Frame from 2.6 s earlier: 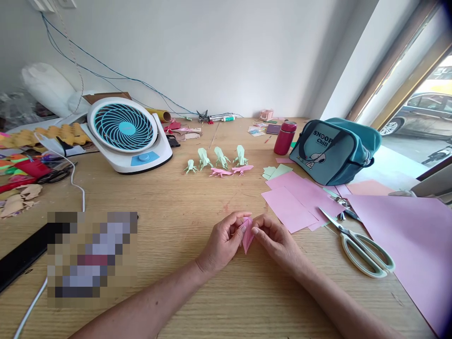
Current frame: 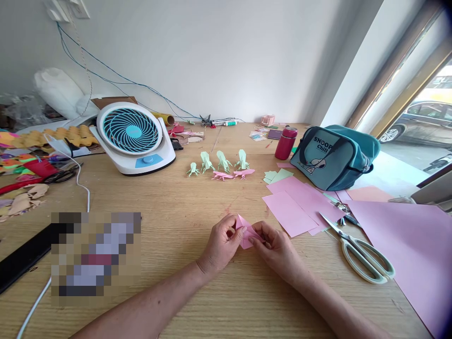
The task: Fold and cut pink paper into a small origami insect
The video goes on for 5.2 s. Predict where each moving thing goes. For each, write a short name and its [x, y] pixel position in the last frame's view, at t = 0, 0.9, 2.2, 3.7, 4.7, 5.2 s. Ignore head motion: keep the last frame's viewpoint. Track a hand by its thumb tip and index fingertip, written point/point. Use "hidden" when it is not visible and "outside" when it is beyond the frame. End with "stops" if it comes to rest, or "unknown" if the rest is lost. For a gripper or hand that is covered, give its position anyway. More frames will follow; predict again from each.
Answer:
right hand: [250, 238]/[251, 242] [254, 236]/[248, 234] [254, 235]/[251, 238] [254, 234]/[248, 238] [254, 234]/[248, 229] [257, 232]/[255, 239]

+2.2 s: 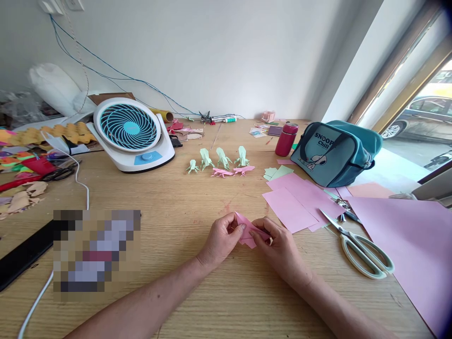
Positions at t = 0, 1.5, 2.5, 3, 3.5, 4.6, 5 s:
right hand: [254, 232]/[251, 234] [254, 231]/[248, 235] [254, 231]/[247, 225] [257, 229]/[255, 236] [257, 231]/[248, 228] [258, 232]/[245, 225] [254, 239]/[237, 228]

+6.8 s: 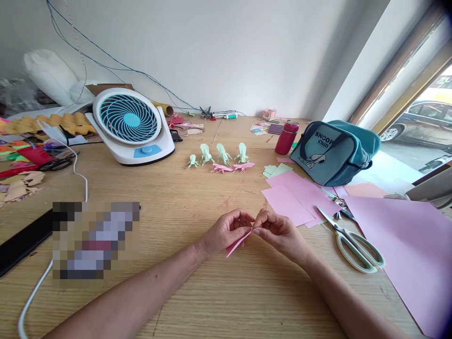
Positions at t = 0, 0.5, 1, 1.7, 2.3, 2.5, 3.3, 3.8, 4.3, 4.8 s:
folded pink origami paper: [239, 240] [243, 234] [242, 232] [243, 230] [241, 233] [240, 233] [240, 235] stops
left hand: [257, 229]/[254, 226] [253, 224]/[256, 218] [247, 222]/[251, 210] [250, 229]/[258, 222] [253, 232]/[253, 229] [251, 225]/[253, 228] [259, 228]/[255, 232] [256, 230]/[255, 229] [258, 258]/[256, 232] [257, 259]/[257, 233]
right hand: [254, 229]/[257, 233] [262, 229]/[261, 233] [263, 227]/[262, 233] [262, 228]/[260, 232] [255, 236]/[248, 238] [254, 235]/[250, 239] [252, 232]/[255, 236] [252, 231]/[254, 234] [248, 248]/[246, 250] [248, 251]/[244, 254]

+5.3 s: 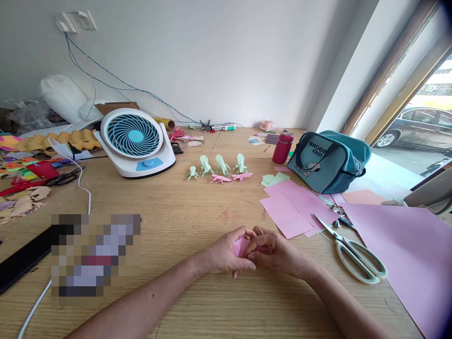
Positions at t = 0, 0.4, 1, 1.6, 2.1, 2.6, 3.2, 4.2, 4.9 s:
folded pink origami paper: [242, 248] [242, 245] [241, 238] [242, 240] [243, 242] [243, 247] [242, 247] [244, 249] [245, 236]
left hand: [257, 272]/[257, 246] [256, 260]/[256, 239] [255, 244]/[249, 236] [246, 241]/[253, 237] [255, 244]/[253, 244] [249, 249]/[243, 254] [247, 245]/[242, 254] [251, 247]/[249, 253] [245, 230]/[252, 233]
right hand: [246, 260]/[247, 264] [251, 247]/[255, 249] [260, 232]/[259, 235] [257, 233]/[254, 231] [256, 233]/[253, 229] [259, 237]/[251, 241] [260, 228]/[257, 228] [254, 237]/[252, 242] [247, 235]/[243, 236]

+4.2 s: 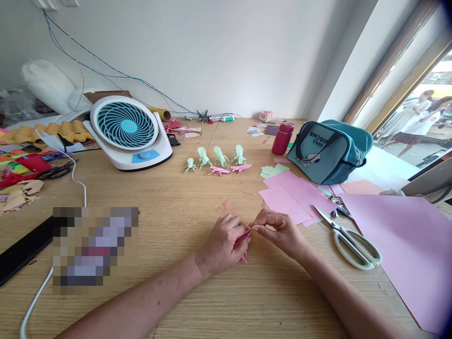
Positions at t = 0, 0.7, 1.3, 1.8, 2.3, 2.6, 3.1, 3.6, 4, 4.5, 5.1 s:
folded pink origami paper: [243, 239] [243, 227] [241, 231] [249, 234] [246, 225] [247, 224] [247, 224] [248, 226] stops
left hand: [249, 237]/[247, 243] [244, 221]/[251, 223] [246, 227]/[248, 233] [247, 231]/[255, 235] [248, 229]/[248, 221] [248, 227]/[244, 229] [247, 228]/[247, 229] [248, 229]/[245, 214] [246, 225]/[249, 228] [243, 226]/[247, 229] [247, 227]/[251, 229]
right hand: [252, 227]/[250, 232] [246, 225]/[241, 226] [246, 227]/[241, 226] [251, 224]/[246, 230] [254, 224]/[255, 226] [256, 221]/[256, 226] [254, 224]/[255, 228] [254, 228]/[255, 230] [252, 228]/[248, 225] [251, 227]/[246, 223] [249, 225]/[250, 224]

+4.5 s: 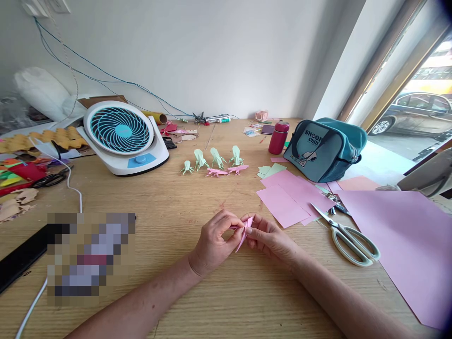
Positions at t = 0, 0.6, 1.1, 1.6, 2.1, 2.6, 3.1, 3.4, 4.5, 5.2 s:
right hand: [248, 229]/[243, 225] [246, 226]/[247, 226] [248, 223]/[250, 228] [248, 221]/[249, 225] [248, 224]/[248, 229] [247, 224]/[248, 229] [249, 221]/[249, 229] [250, 220]/[251, 227] [248, 224]/[248, 230] [248, 226]/[251, 234]

